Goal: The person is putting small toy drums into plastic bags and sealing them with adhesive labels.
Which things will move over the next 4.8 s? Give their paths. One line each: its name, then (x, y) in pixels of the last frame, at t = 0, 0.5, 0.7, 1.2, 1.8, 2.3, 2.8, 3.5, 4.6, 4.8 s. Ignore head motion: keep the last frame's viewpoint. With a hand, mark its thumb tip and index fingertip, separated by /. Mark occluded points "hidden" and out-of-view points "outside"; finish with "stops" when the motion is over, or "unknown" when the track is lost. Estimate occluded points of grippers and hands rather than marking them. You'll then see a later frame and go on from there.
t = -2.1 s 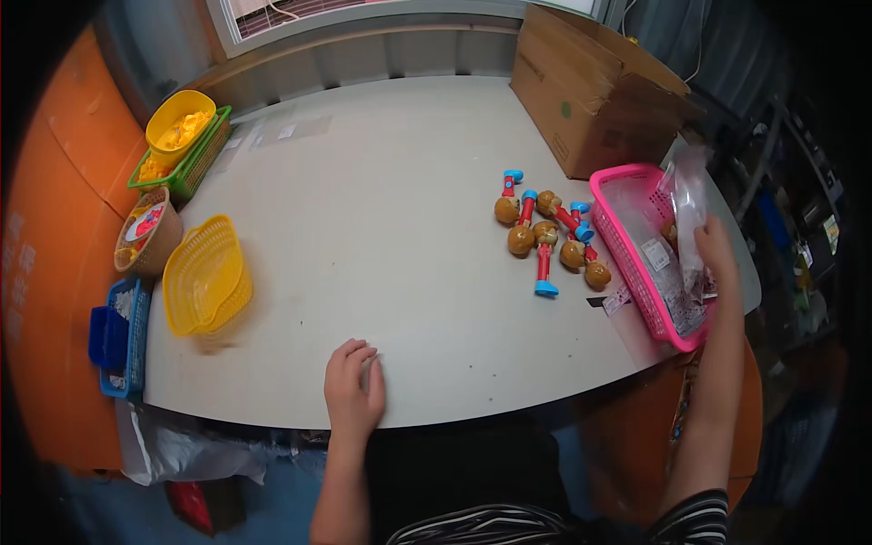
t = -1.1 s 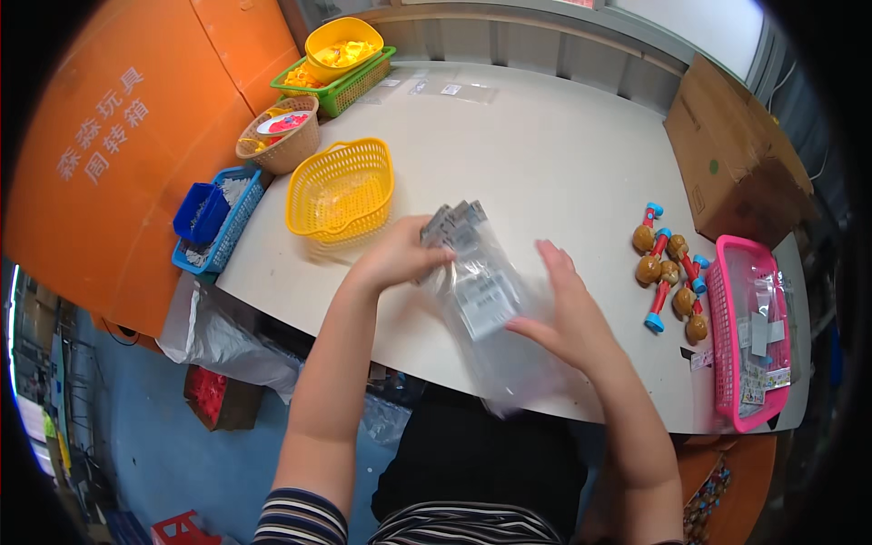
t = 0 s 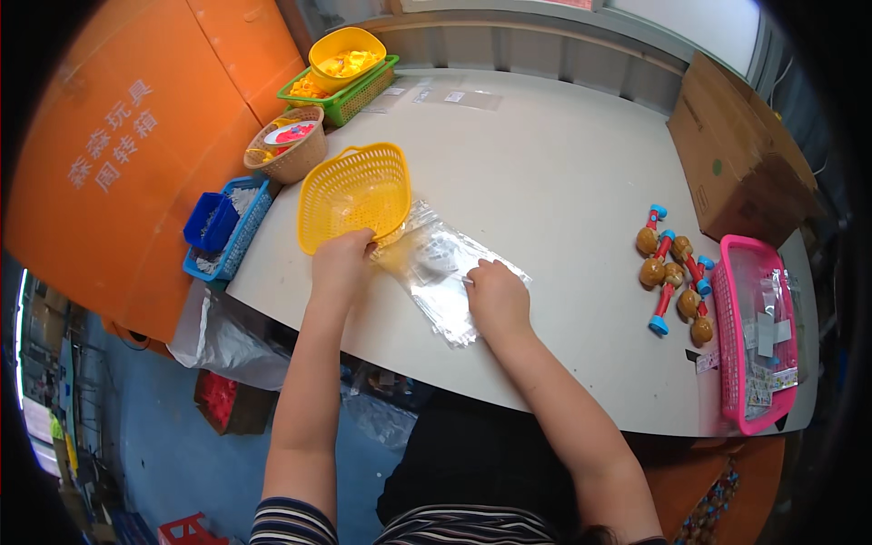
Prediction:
yellow perforated basket: (354, 198) (368, 208) stops
clear labeled plastic bag: (461, 272) (517, 255) (520, 262) (536, 292) (540, 309) (536, 319) (536, 312) (538, 317) (544, 323) (536, 334)
brown-headed toy drum with red and blue handle: (668, 294) (668, 294) (668, 294) (668, 294) (668, 294) (671, 305) (591, 392) stops
left hand: (372, 248)/(368, 239) (409, 261)/(406, 223) (523, 332)/(526, 268) (554, 348)/(563, 324) (542, 358)/(547, 343) (550, 363)/(555, 354) (558, 356)/(555, 352) (556, 364)/(556, 359) (567, 370)/(565, 362) (574, 373)/(574, 367)
right hand: (461, 288)/(472, 277) (574, 286)/(570, 275) (574, 308)/(567, 294) (587, 330)/(588, 314) (579, 347)/(577, 362) (664, 319)/(671, 326) (610, 413)/(597, 419) (605, 425)/(613, 408) (601, 420)/(606, 407) (594, 423)/(592, 416)

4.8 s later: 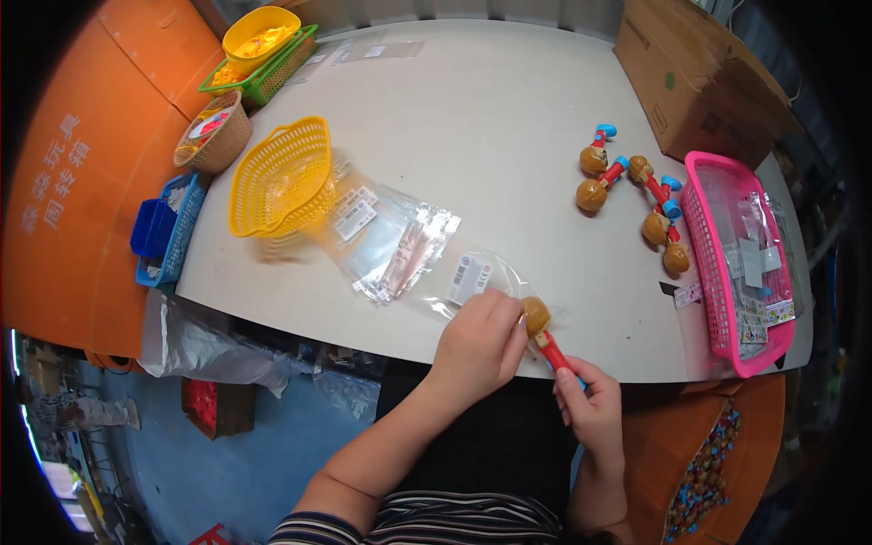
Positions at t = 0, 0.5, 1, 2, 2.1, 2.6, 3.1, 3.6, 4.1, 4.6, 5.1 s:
clear labeled plastic bag: (469, 281) (495, 263) (490, 268) (515, 269) (510, 275) (513, 271) stops
brown-headed toy drum with red and blue handle: (546, 342) (547, 337) (530, 325) (518, 270) stops
left hand: (521, 322)/(519, 315) (537, 337)/(539, 323) (527, 331)/(523, 323) (532, 351)/(534, 337) (525, 351)/(528, 338) (536, 364)/(535, 351) (545, 368)/(546, 356) (540, 365)/(543, 351) (540, 365)/(545, 351) (533, 366)/(530, 359) (536, 368)/(543, 356)
right hand: (558, 377)/(556, 368) (560, 366)/(566, 361) (549, 380)/(565, 361) (535, 334)/(557, 305) (535, 333)/(552, 306) (558, 345)/(560, 332) (561, 352)/(561, 338) (559, 344)/(563, 337) stops

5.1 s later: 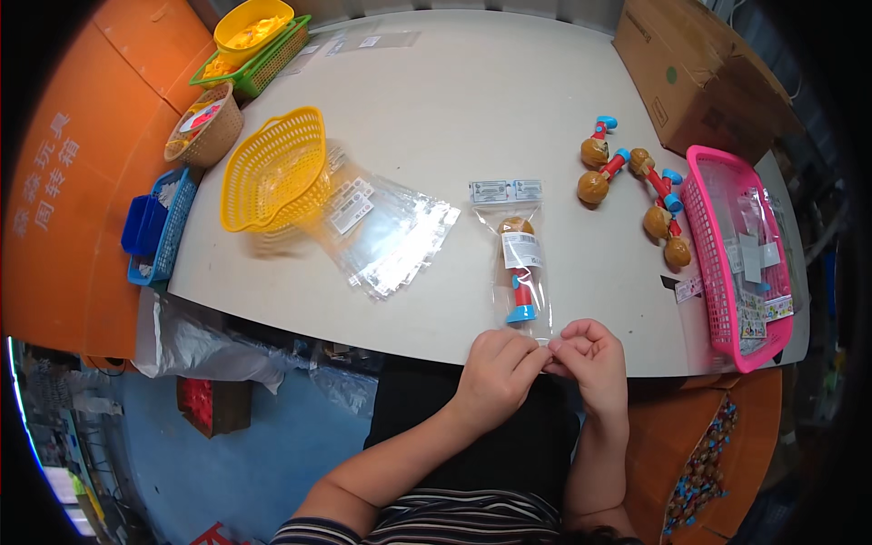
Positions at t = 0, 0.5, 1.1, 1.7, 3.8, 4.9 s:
clear labeled plastic bag: (516, 258) (515, 257) (526, 262) (514, 267) (495, 287) (500, 288)
brown-headed toy drum with red and blue handle: (519, 268) (517, 268) (527, 275) (519, 277) (504, 296) (508, 296)
left hand: (539, 363)/(546, 350) (527, 374)/(530, 367) (258, 181)/(253, 178) (499, 353)/(508, 343) (481, 378)/(486, 374) (484, 350)/(468, 322)
right hand: (556, 340)/(560, 334) (556, 337)/(571, 342) (557, 341)/(575, 350) (560, 352)/(576, 357) (550, 356)/(551, 354) (553, 344)/(548, 345)

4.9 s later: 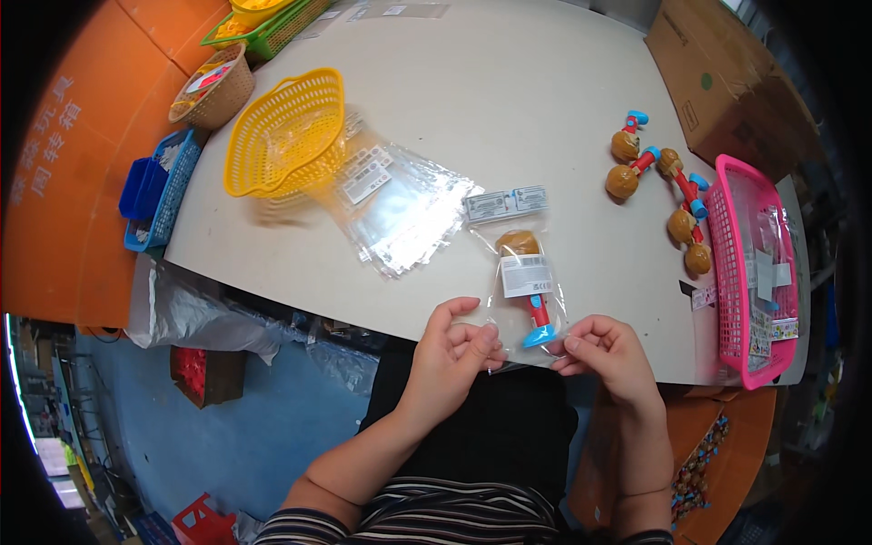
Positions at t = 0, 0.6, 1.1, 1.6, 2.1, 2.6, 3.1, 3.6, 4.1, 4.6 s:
clear labeled plastic bag: (519, 275) (468, 247) (198, 189) hidden hidden hidden hidden hidden hidden hidden
clear labeled plastic bag: hidden hidden hidden hidden (361, 178) (414, 198) (441, 224) (458, 241) (465, 243) (450, 245)
brown-headed toy drum with red and blue handle: (527, 285) (471, 262) (206, 207) hidden hidden hidden hidden hidden hidden hidden
brown-headed toy drum with red and blue handle: (629, 174) (629, 174) (629, 174) (629, 174) (629, 174) (629, 174) (629, 174) (629, 174) (629, 174) (587, 261)
left hand: (498, 340)/(482, 309) (468, 310)/(462, 265) (200, 247)/(209, 207) (301, 317)/(300, 310) (351, 218)/(310, 183) (370, 173)/(355, 139) (472, 297)/(482, 288) (505, 300)/(502, 267) (507, 303)/(512, 284) (507, 295)/(506, 288)
right hand: (569, 339)/(562, 340) (557, 349)/(548, 347) (591, 326)/(585, 327) (588, 325)/(584, 323) (581, 323)/(580, 326) (582, 325)/(582, 329) (515, 247)/(504, 266) (511, 275)/(509, 290) (654, 186)/(658, 176) (602, 278)/(605, 261)

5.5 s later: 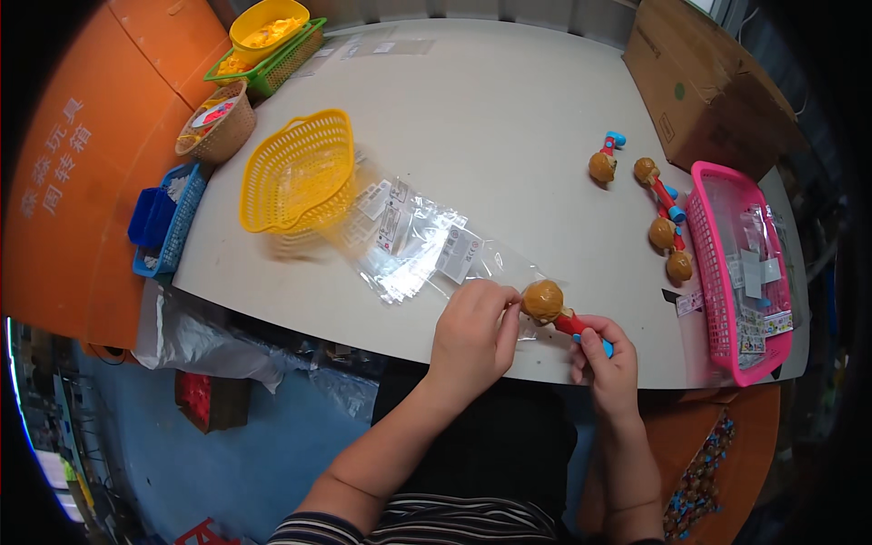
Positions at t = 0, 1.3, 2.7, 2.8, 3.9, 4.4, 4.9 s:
clear labeled plastic bag: (459, 256) (490, 249) (519, 261) (521, 267) (514, 265) (533, 268) (506, 274)
brown-headed toy drum with red and blue handle: (563, 317) (542, 326) (535, 291) (533, 295) (512, 279) (533, 271) (510, 280)
left hand: (511, 307)/(512, 298) (528, 325)/(531, 315) (545, 349)/(549, 337) (546, 352)/(550, 339) (540, 336)/(543, 325) (537, 350)/(542, 336) (533, 352)/(538, 341)
right hand: (582, 333)/(575, 322) (554, 355)/(552, 339) (563, 354)/(579, 340) (565, 354)/(580, 342) (543, 343)/(552, 324) (538, 343)/(548, 327) (534, 339)/(541, 324)

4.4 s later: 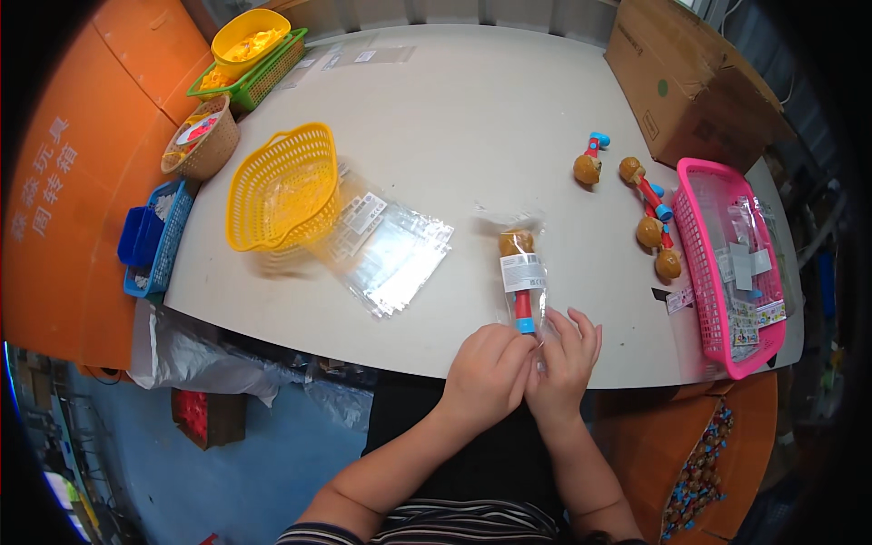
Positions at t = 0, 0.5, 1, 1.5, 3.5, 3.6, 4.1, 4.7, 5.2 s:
clear labeled plastic bag: (520, 275) (495, 282) (493, 278) (493, 271) (506, 271) (509, 271) (509, 275) (494, 270) (481, 278)
brown-headed toy drum with red and blue handle: (520, 278) (499, 288) (496, 281) (495, 279) (505, 279) (508, 279) (510, 281) (495, 274) (485, 285)
left hand: (528, 356)/(532, 343) (524, 358)/(529, 348) (512, 353)/(515, 342) (529, 369)/(535, 354) (481, 355)/(511, 327) (481, 351)/(512, 323) (494, 329)/(490, 304) (494, 305)/(490, 307) (489, 320)/(483, 325)
right hand: (530, 349)/(538, 332) (525, 345)/(532, 329) (521, 361)/(527, 342) (546, 341)/(541, 341) (558, 362)/(565, 346) (559, 352)/(565, 331) (543, 368)/(548, 355) (524, 332)/(543, 316) (514, 341)/(534, 329)

